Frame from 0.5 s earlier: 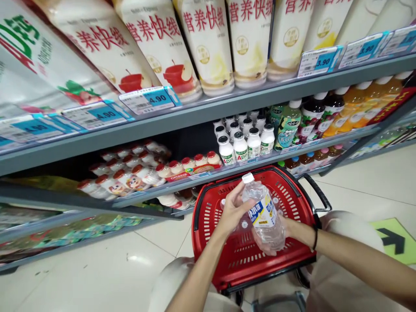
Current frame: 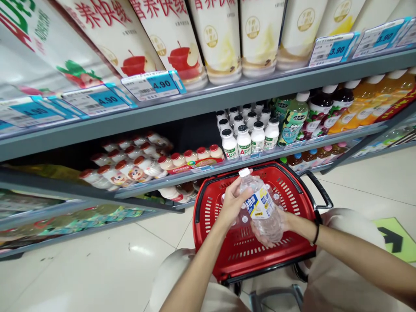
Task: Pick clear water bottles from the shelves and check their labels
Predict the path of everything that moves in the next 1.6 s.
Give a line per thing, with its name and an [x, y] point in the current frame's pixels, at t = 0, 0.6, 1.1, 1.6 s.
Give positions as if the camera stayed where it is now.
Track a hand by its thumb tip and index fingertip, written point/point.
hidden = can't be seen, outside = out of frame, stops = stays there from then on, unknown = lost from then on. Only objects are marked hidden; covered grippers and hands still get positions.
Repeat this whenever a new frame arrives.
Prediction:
clear water bottle with blue and yellow label: [261, 209] [243, 188] stops
left hand: [255, 188]/[255, 172] [227, 168]/[233, 164] [223, 168]/[231, 164] [227, 169]/[230, 164]
right hand: [259, 200]/[259, 235] [254, 202]/[248, 195] [256, 204]/[259, 180] [257, 194]/[254, 185]

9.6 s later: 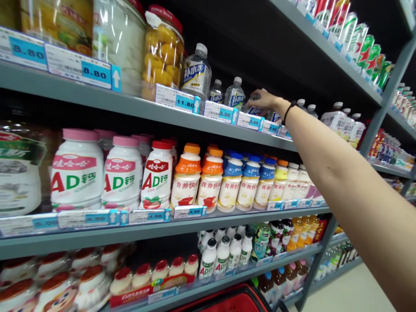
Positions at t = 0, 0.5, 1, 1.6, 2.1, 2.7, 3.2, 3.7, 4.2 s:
clear water bottle with blue and pink label: [255, 107] [308, 76] outside outside outside outside outside outside outside
right hand: [245, 106]/[249, 97] [304, 76]/[311, 52] outside/[266, 280] outside outside outside outside outside outside

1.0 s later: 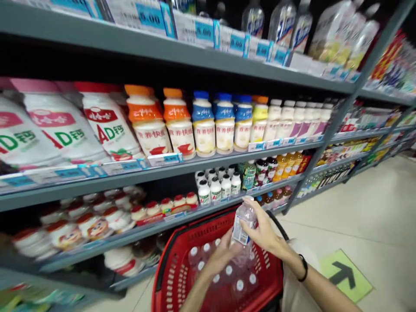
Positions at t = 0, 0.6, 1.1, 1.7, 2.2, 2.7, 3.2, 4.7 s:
clear water bottle with blue and pink label: [243, 229] [219, 229] [220, 235] [221, 236] [211, 239] [215, 236] [208, 237] [212, 234]
left hand: [241, 241]/[243, 231] [221, 227]/[219, 221] [206, 216]/[213, 209] [207, 215]/[212, 209] [198, 218]/[209, 209] [185, 217]/[206, 212] [181, 217]/[201, 211] [181, 220]/[196, 216]
right hand: [243, 221]/[242, 200] [232, 225]/[217, 245] [229, 229]/[218, 252] [231, 232]/[220, 263] [219, 257]/[217, 251] [223, 246]/[219, 250] [226, 237]/[220, 231] [225, 250]/[228, 225]

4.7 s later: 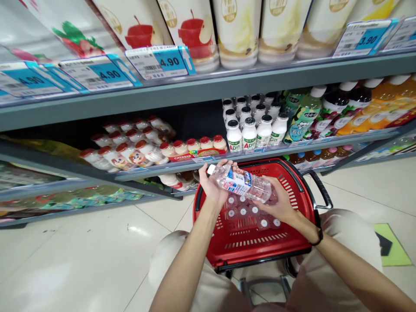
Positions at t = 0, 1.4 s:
left hand: [207, 162]/[224, 161] [226, 161]/[231, 157]
right hand: [255, 201]/[262, 178] [259, 196]/[250, 205]

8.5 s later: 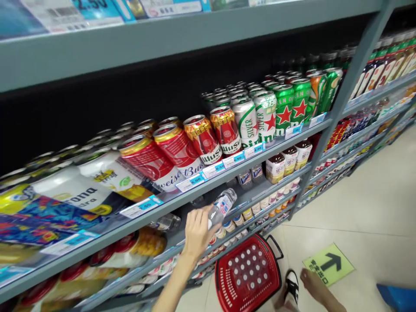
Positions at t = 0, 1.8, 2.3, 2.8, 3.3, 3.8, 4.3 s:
clear water bottle with blue and pink label: [220, 209] [246, 281] [237, 274] [221, 274] [221, 279] [215, 292] [219, 282]
left hand: [217, 218]/[213, 207] [241, 278]/[221, 245] [221, 255]/[222, 238] [198, 250]/[209, 241] [195, 249]/[203, 250] [180, 258]/[199, 252] [189, 260]/[204, 248]
right hand: [289, 265]/[300, 277] [262, 287]/outside [257, 277]/outside [243, 298]/[244, 268] [245, 302]/[243, 269] outside outside/[247, 276]

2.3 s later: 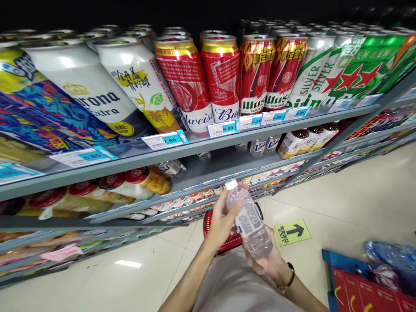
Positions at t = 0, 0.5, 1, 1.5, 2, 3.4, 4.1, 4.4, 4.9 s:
clear water bottle with blue and pink label: [248, 220] [236, 217] [235, 220] [232, 228] [236, 222] [242, 223] [232, 228] stops
left hand: [245, 202]/[240, 190] [221, 193]/[228, 190] [217, 192]/[221, 195] [206, 196]/[221, 195] [216, 199]/[228, 193] [229, 196]/[234, 188] [222, 194]/[229, 194] [219, 194]/[228, 195] [219, 197]/[227, 196]
right hand: [260, 226]/[244, 252] [248, 238]/[255, 217] [249, 241]/[257, 217] [258, 251]/[246, 255] [249, 251]/[256, 223] [253, 235]/[247, 275] [254, 243]/[233, 253] [251, 251]/[233, 255] [249, 252]/[234, 250]

